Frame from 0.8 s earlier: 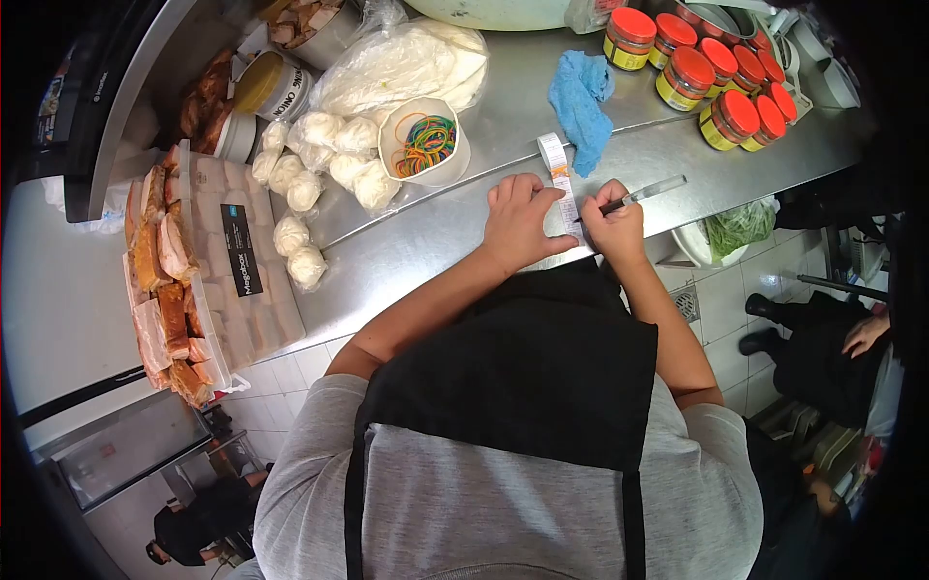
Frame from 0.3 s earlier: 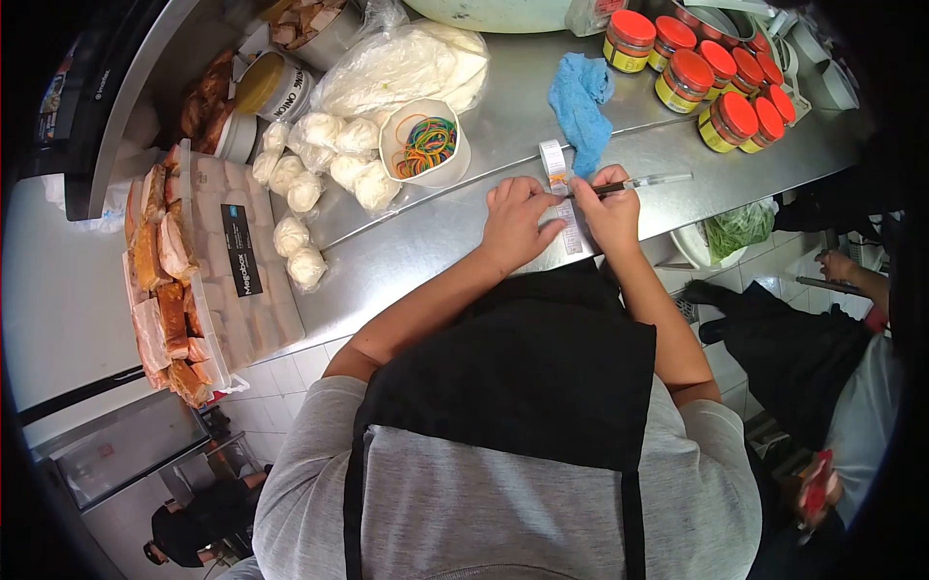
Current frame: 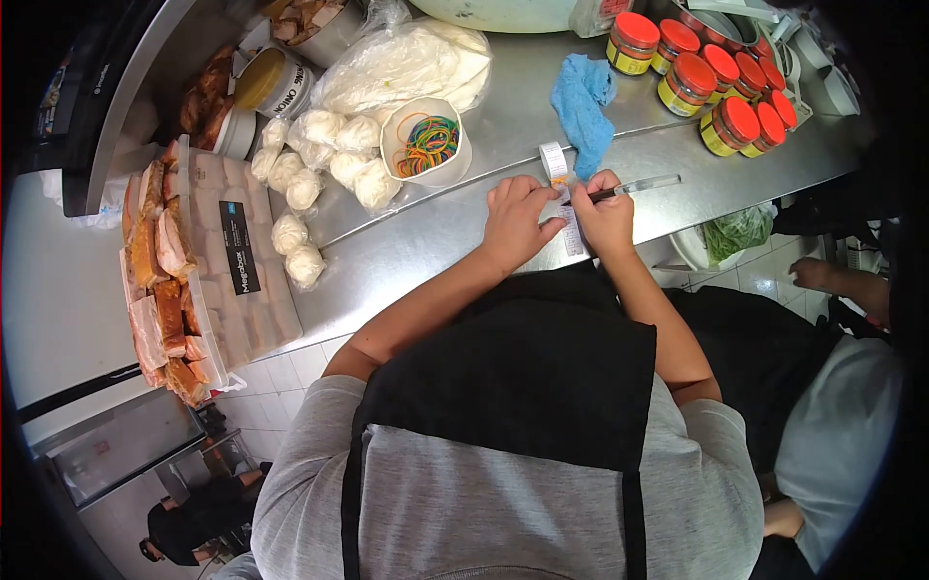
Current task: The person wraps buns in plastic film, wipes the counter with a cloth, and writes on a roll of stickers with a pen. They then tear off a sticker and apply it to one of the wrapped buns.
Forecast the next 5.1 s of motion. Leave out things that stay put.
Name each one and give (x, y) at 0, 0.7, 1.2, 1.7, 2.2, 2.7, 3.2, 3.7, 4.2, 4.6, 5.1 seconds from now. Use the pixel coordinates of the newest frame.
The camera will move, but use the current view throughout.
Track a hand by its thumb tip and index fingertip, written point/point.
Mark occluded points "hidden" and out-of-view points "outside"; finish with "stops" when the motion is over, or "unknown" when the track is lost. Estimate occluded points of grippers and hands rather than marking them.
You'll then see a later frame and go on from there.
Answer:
black pen with clear end: (621, 190) (621, 192) (623, 191) (625, 192) (712, 167) hidden (777, 30) hidden hidden hidden hidden
curled white sticker strip: (562, 196) (562, 194) (563, 197) (562, 196) (558, 193) (553, 173) (543, 157) (593, 134) (408, 228) (391, 252) (391, 262)
left hand: (559, 226)/(556, 198) (560, 225)/(557, 199) (558, 225)/(557, 198) (558, 225)/(557, 198) (562, 224)/(554, 200) (560, 205)/(543, 184) (556, 176)/(544, 179) (591, 136)/(594, 123) (411, 245)/(415, 238) (394, 268)/(407, 268) (357, 238)/(371, 235)
right hand: (575, 186)/(588, 197) (573, 187)/(587, 196) (578, 188)/(591, 196) (581, 186)/(594, 196) (673, 142)/(678, 148) (820, 47)/(818, 52) (783, 30)/(785, 33) (734, 71)/(719, 82) (420, 195)/(421, 196) (388, 231)/(380, 219) (374, 248)/(375, 238)

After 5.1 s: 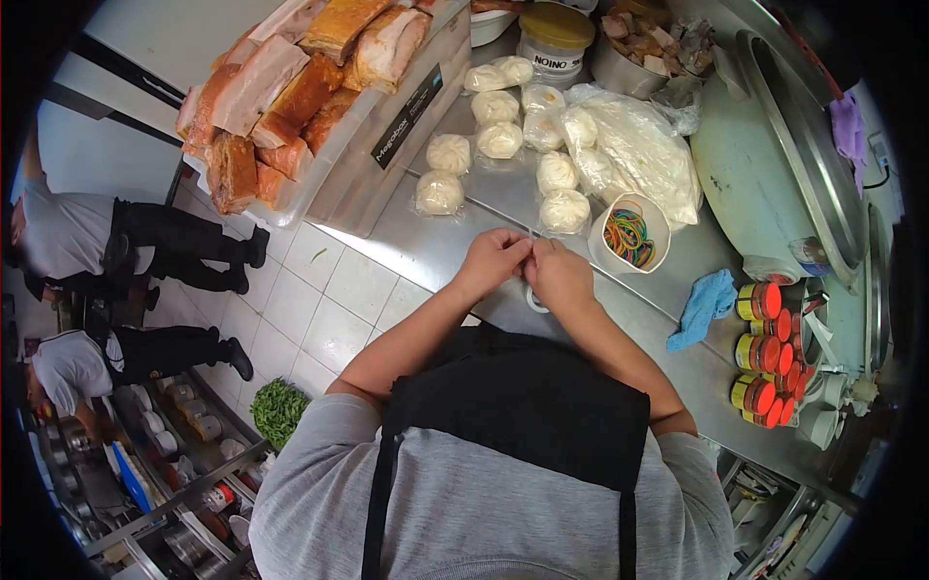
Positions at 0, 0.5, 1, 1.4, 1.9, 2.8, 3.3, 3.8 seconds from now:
curled white sticker strip: (531, 283) (527, 247) (512, 248) (499, 246) (502, 239) (483, 228) (465, 230) (465, 221)
small white sticker: hidden hidden hidden (507, 211) (507, 204) (483, 201) (488, 125) (473, 133)
left hand: (529, 240)/(532, 245) (529, 221)/(535, 224) (513, 230)/(514, 227) (501, 221)/(504, 221) (501, 216)/(505, 216) (486, 222)/(486, 220) (465, 215)/(467, 216) (466, 206)/(469, 206)
right hand: (531, 259)/(538, 254) (541, 206)/(541, 208) (532, 220)/(533, 220) (571, 200)/(571, 198) (549, 202)/(547, 192) (497, 190)/(499, 189) (503, 130)/(497, 125) (467, 182)/(470, 185)

